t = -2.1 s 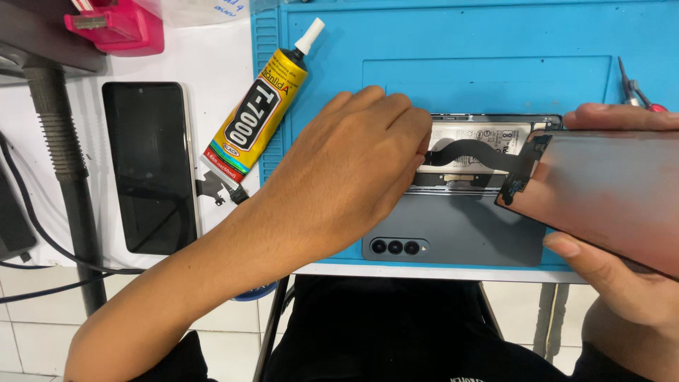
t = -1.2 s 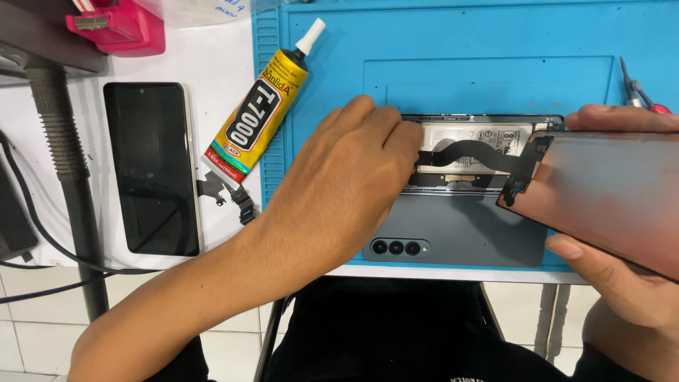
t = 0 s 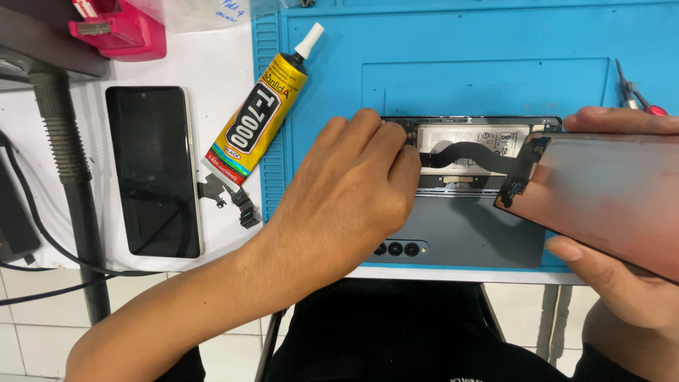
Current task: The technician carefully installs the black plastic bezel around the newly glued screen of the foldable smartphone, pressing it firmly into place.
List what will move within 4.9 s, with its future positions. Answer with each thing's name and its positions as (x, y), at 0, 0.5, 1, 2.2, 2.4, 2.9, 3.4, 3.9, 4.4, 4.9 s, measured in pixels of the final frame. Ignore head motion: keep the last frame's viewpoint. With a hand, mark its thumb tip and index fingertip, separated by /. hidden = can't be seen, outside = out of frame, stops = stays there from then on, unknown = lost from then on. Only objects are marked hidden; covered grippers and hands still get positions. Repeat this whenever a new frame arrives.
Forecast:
left hand: (362, 157)/(382, 186) (362, 149)/(377, 178) (377, 149)/(378, 191) (374, 153)/(387, 169) (380, 164)/(397, 167) (369, 165)/(397, 166) (362, 159)/(381, 180) (352, 172)/(387, 188) (364, 170)/(391, 193) (377, 161)/(400, 154)
right hand: (557, 241)/(626, 114) (559, 240)/(640, 113) (561, 242)/(642, 112) (559, 241)/(636, 115) (564, 242)/(650, 117) (559, 242)/(635, 117) (558, 241)/(624, 116) (557, 242)/(625, 118) (564, 241)/(648, 117) (557, 241)/(620, 117)

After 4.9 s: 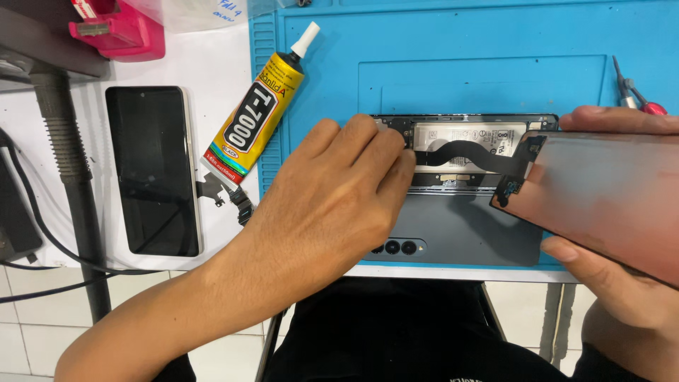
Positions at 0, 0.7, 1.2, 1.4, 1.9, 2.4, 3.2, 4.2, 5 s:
black screen panel with flex cable: (603, 196) (617, 193) (520, 127) (461, 142) (453, 153) (444, 155) (442, 156) (447, 147) (450, 151)
left hand: (372, 161)/(395, 154) (351, 182)/(395, 148) (247, 176)/(306, 112) (251, 178)/(290, 118) (309, 191)/(319, 157) (332, 209)/(339, 169) (330, 209)/(343, 172) (342, 179)/(363, 137) (350, 192)/(352, 148)
right hand: (552, 240)/(615, 115) (553, 235)/(641, 119) (486, 207)/(526, 74) (465, 207)/(469, 91) (455, 197)/(447, 111) (457, 201)/(446, 118) (459, 191)/(445, 133) (572, 159)/(592, 97) (613, 173)/(615, 99)

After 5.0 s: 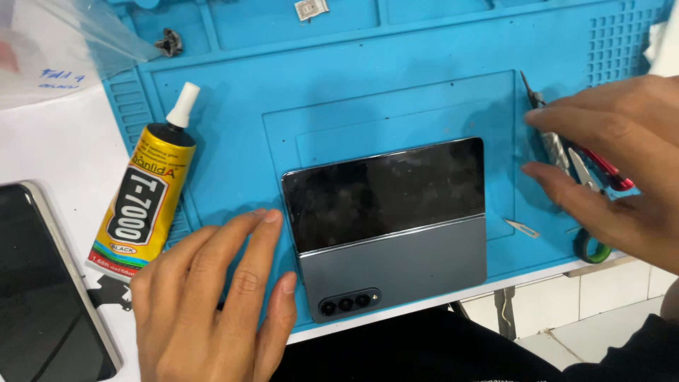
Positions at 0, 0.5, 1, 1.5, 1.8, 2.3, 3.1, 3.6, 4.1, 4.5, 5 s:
grey foldable smartphone: (390, 233) (390, 233) (390, 233) (390, 233) (390, 233) (390, 233) (393, 229) (397, 224) (399, 244) (413, 254) (415, 352)
black screen panel with flex cable: (384, 193) (384, 193) (384, 193) (384, 193) (384, 193) (384, 193) (388, 191) (390, 184) (396, 200) (415, 208) (454, 333)
left hand: (284, 274)/(276, 218) (271, 281)/(265, 228) (238, 379)/(241, 324) outside/(266, 338) outside/(289, 291) outside/(274, 288) (333, 352)/(298, 299) (407, 304)/(385, 282) (445, 345)/(454, 316) outside/(482, 363) outside
right hand: (537, 184)/(528, 114) (499, 161)/(473, 127) unknown

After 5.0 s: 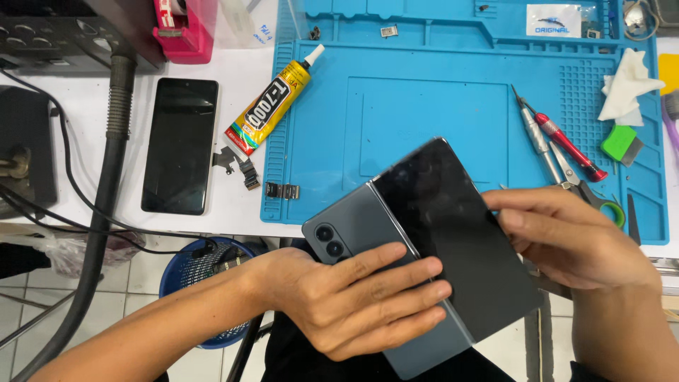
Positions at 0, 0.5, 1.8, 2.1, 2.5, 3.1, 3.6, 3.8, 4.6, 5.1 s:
grey foldable smartphone: (422, 258) (411, 290) (409, 290) (417, 272) (410, 256) (397, 245) (380, 239) (372, 231) (372, 194) (385, 192)
black screen panel with flex cable: (454, 239) (458, 278) (453, 279) (460, 265) (454, 251) (437, 238) (420, 234) (412, 225) (414, 182) (432, 179)
left hand: (419, 331)/(446, 312) (386, 350)/(439, 337) (381, 355)/(437, 328) (379, 325)/(435, 314) (285, 240)/(308, 171) (361, 243)/(353, 251) (343, 229)/(337, 231) (335, 222)/(335, 209) (332, 187)/(333, 174) (340, 189)/(344, 180)
right hand: (506, 219)/(462, 209) (474, 231)/(474, 260) (455, 265)/(443, 250) (463, 232)/(465, 236) (458, 213)/(459, 208) (437, 229)/(425, 196) (435, 240)/(425, 199) (458, 235)/(453, 206) (467, 259)/(432, 220) (442, 254)/(446, 250)

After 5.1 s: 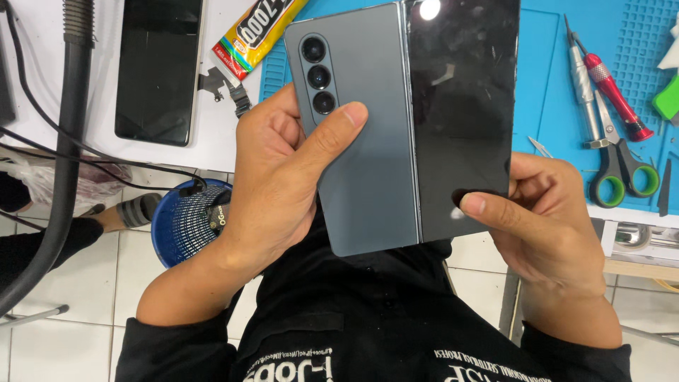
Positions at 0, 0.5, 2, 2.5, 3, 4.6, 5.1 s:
grey foldable smartphone: (405, 127) (408, 122) (410, 199) (379, 171) (365, 176) (382, 176) (342, 154)
black screen panel with flex cable: (463, 115) (467, 111) (457, 198) (420, 170) (405, 173) (424, 174) (382, 142)
crumpled white cloth: (672, 51) (672, 51) (672, 51) (672, 51) outside (479, 75) (479, 75)
flat white square wipe: outside outside outside outside outside (570, 53) (570, 53)
left hand: (358, 110)/(363, 102) (369, 125)/(364, 90) (369, 212)/(374, 183) (341, 165)/(343, 139) (328, 163)/(333, 140) (352, 155)/(349, 122) unknown
right hand: (464, 202)/(468, 199) (471, 201)/(465, 198) (467, 168)/(472, 152) outside outside unknown

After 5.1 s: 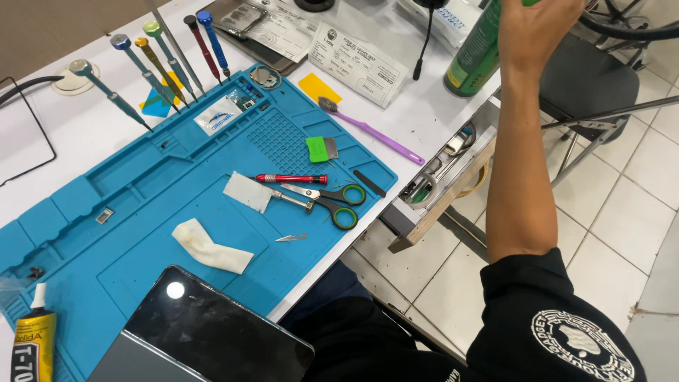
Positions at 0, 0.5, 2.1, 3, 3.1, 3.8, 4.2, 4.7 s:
black screen panel with flex cable: (179, 362) outside (170, 368) (184, 353) (180, 358) (188, 373) (179, 366) (184, 371)
crumpled white cloth: (208, 249) (208, 249) (208, 249) (208, 249) (208, 249) (222, 262) (297, 325) (282, 357)
green spray can: hidden (402, 209) hidden hidden (338, 194) hidden hidden hidden

